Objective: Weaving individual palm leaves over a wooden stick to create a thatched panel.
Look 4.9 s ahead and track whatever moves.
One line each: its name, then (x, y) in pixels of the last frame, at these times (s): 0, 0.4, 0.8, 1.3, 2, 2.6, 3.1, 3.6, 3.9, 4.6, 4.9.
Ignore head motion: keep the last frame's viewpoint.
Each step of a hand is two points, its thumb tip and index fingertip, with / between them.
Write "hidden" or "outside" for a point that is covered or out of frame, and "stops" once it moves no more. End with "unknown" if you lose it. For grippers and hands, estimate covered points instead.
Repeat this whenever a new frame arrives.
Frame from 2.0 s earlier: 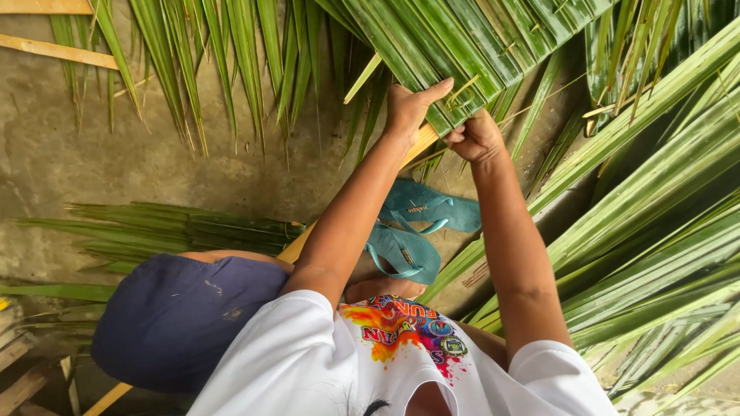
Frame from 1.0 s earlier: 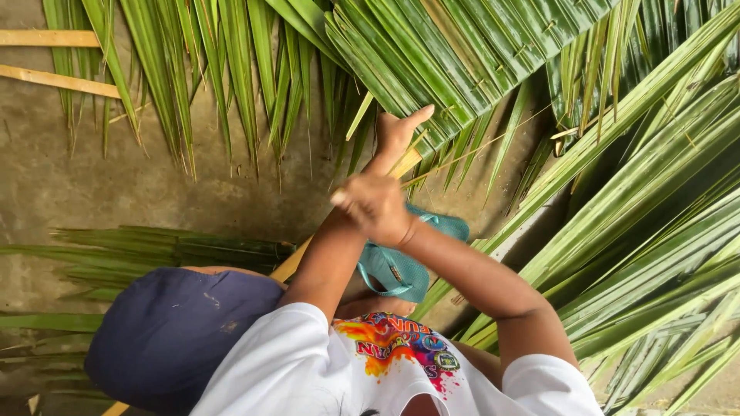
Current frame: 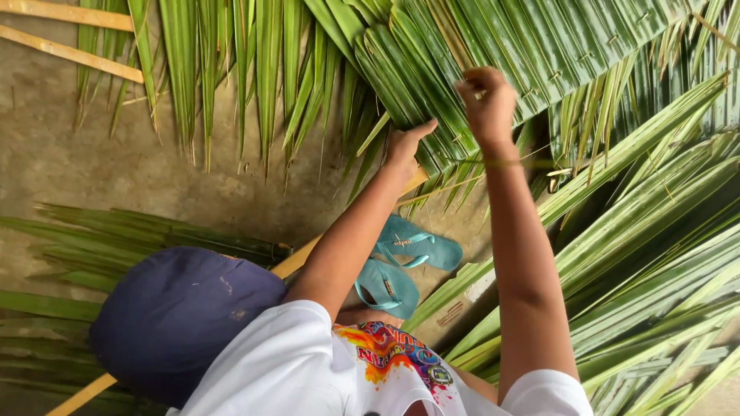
thatched palm leaf panel: (503, 58) (504, 53) (504, 48) (536, 6) (545, 23) (556, 82) (537, 105) (639, 141) stops
long wooden stick: (297, 259) (291, 263) (282, 267) (336, 226) (381, 196) (463, 201) (413, 251) (584, 260) stops
thin stitching strip: (462, 183) (462, 183) (462, 183) (501, 200) (613, 169) stops
long green palm leaf: hidden hidden hidden hidden hidden hidden hidden (589, 233) (589, 233) (584, 250) (571, 233)
left hand: (433, 126)/(428, 123) (434, 120)/(429, 116) (448, 117)/(430, 118) (443, 143)/(431, 134) (402, 205)/(391, 200) (417, 212)/(406, 208) (414, 214)/(402, 213) (467, 277)/(451, 260) (536, 269)/(520, 271) (405, 244)/(411, 243) (404, 264)/(404, 260)
right hand: (462, 82)/(465, 77) (458, 82)/(457, 77) (436, 105)/(460, 96) (494, 174)/(498, 170) (555, 83)/(537, 90) (615, 88)/(592, 86) (576, 203)/(573, 196) (559, 237)/(586, 245) (572, 240)/(580, 240) (587, 257)/(594, 255) (554, 250)/(565, 251)

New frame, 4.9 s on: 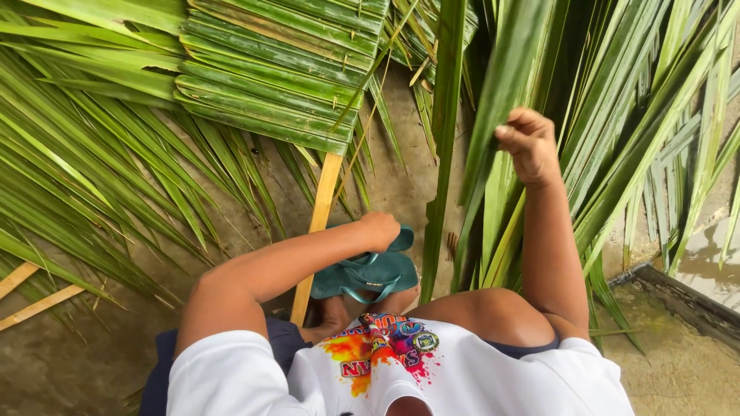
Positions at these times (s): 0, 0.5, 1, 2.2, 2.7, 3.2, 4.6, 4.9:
long green palm leaf: (499, 98) (446, 103) (451, 104) (465, 100) (534, 90) (481, 97) (512, 98) (403, 142)
long green palm leaf: hidden (532, 114) (524, 105) (495, 112) (673, 98) (512, 95) (546, 102) (433, 126)
left hand: (390, 234)/(388, 230) (455, 104)/(459, 94) (459, 82)/(442, 101) (465, 95)/(470, 89) (542, 60)/(552, 74) (484, 89)/(481, 98) (526, 90)/(522, 65) (375, 135)/(373, 117)
right hand: (495, 127)/(507, 119) (523, 99)/(528, 100) (533, 102)/(537, 86) (505, 109)/(504, 100) (663, 100)/(670, 104) (499, 119)/(508, 112) (533, 148)/(536, 132) (461, 171)/(460, 159)

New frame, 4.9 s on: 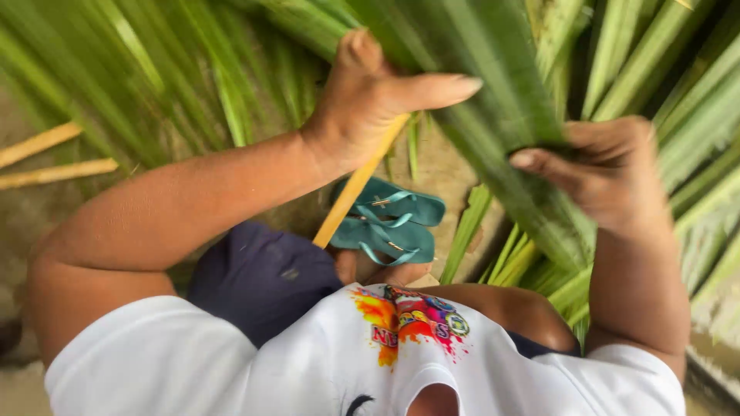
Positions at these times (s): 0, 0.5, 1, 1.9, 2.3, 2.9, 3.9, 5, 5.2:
thatched palm leaf panel: (324, 17) (324, 17) (324, 17) (325, 69) (337, 76) (344, 70) (356, 75) (324, 80) (331, 75)
long wooden stick: (341, 208) (341, 208) (341, 208) (341, 208) (341, 208) (341, 208) (341, 208) (317, 215) (319, 214)
long green palm leaf: (474, 116) (366, 139) (388, 137) (380, 135) (385, 133) (385, 136) (367, 123) (324, 110) (330, 109)
long green palm leaf: (515, 104) (377, 121) (400, 122) (390, 117) (395, 114) (396, 115) (386, 106) (348, 92) (349, 90)
left hand: (457, 99)/(461, 77) (356, 120)/(340, 117) (346, 117)/(333, 118) (374, 100)/(366, 113) (368, 106)/(366, 105) (369, 105)/(369, 114) (368, 102)/(370, 112) (281, 94)/(269, 97) (304, 102)/(310, 107)
right hand: (522, 162)/(524, 149) (399, 148)/(407, 146) (403, 143)/(411, 140) (396, 129)/(408, 127) (396, 127)/(407, 127) (398, 129)/(419, 129) (396, 137)/(413, 119) (380, 107)/(383, 104) (380, 104)/(385, 102)

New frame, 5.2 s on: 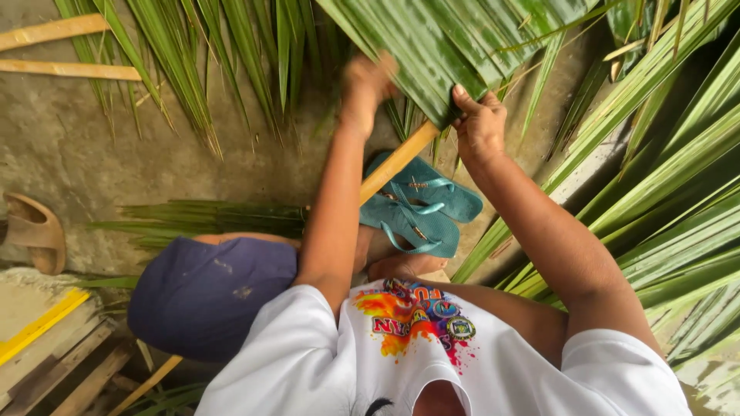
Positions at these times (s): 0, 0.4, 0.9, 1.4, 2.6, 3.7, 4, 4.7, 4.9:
thatched palm leaf panel: (468, 35) (456, 34) (454, 31) (451, 32) (464, 18) (467, 26) (458, 22) (471, 13) (473, 10)
long wooden stick: (372, 185) (323, 224) (321, 224) (320, 227) (319, 234) (323, 233) (321, 237) stops
long green palm leaf: (405, 72) (387, 52) (386, 51) (383, 52) (386, 47) (393, 48) (389, 41) (407, 21) (413, 19)
long green palm leaf: (430, 58) (416, 46) (420, 45) (417, 45) (421, 35) (428, 39) (426, 34) (443, 16) (448, 14)
left hand: (383, 55)/(385, 63) (444, 71)/(439, 78) (442, 71)/(436, 73) (443, 72)/(438, 73) (463, 68)/(436, 74) (455, 72)/(435, 81) (468, 59)/(445, 79) (473, 46)/(460, 67) (476, 44)/(467, 69)
right hand: (459, 83)/(463, 82) (461, 83)/(463, 79) (479, 71)/(460, 67) (492, 80)/(457, 74) (447, 118)/(453, 120) (429, 142)/(431, 142) (449, 124)/(440, 128) (480, 99)/(471, 109) (473, 105)/(466, 111)

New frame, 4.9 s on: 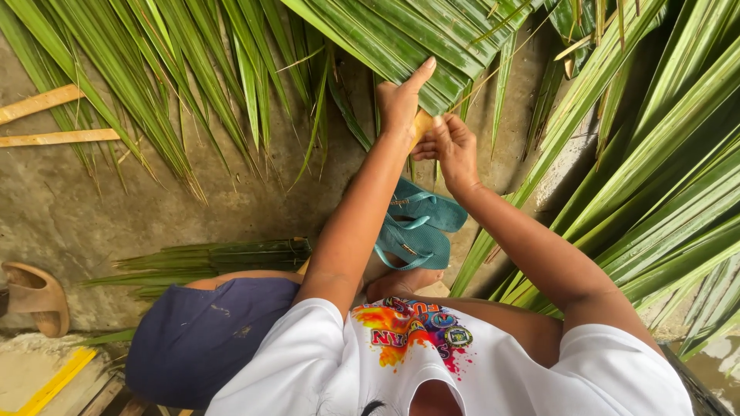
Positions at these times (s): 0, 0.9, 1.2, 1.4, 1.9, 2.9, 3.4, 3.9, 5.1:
thatched palm leaf panel: (422, 35) (430, 28) (432, 24) (428, 24) (435, 25) (420, 38) (425, 39) (421, 40) (432, 42)
long wooden stick: (304, 266) (306, 264) (306, 263) (306, 262) (311, 261) (307, 263) (309, 265) (307, 264) (315, 255)
long green palm leaf: (368, 49) (369, 47) (369, 52) (369, 54) (373, 49) (363, 57) (367, 58) (364, 59) (368, 65)
left hand: (429, 64)/(425, 88) (430, 66)/(427, 82) (429, 72)/(420, 93) (428, 71)/(415, 97) (428, 59)/(418, 90) (433, 68)/(423, 92) (432, 71)/(420, 104) (431, 75)/(425, 97) (424, 73)/(421, 78)
right hand: (436, 119)/(431, 125) (480, 83)/(471, 78) (456, 55)/(485, 58) (455, 47)/(489, 62) (459, 63)/(467, 66) (464, 89)/(464, 91) (468, 82)/(464, 93) (472, 82)/(470, 94) (450, 68)/(462, 62)

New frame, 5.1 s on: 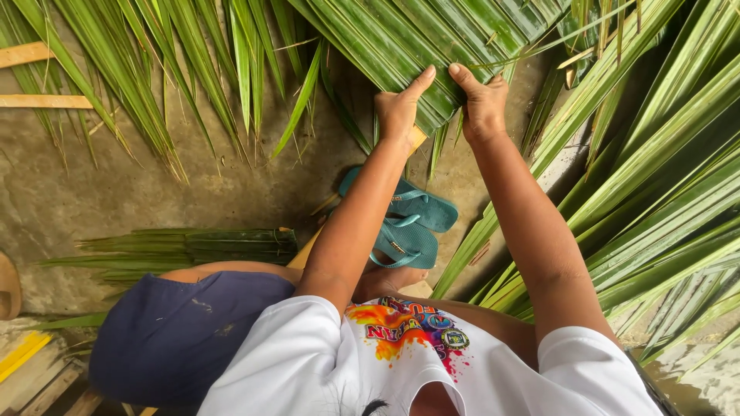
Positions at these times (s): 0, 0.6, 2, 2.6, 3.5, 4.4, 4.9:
thin stitching strip: (555, 42) (555, 42) (555, 42) (555, 42) (555, 42) (555, 42) (519, 24)
right hand: (456, 69)/(467, 64) (456, 62)/(478, 69) (446, 128)/(448, 123) (456, 74)/(456, 76) (446, 77)/(449, 76) outside outside

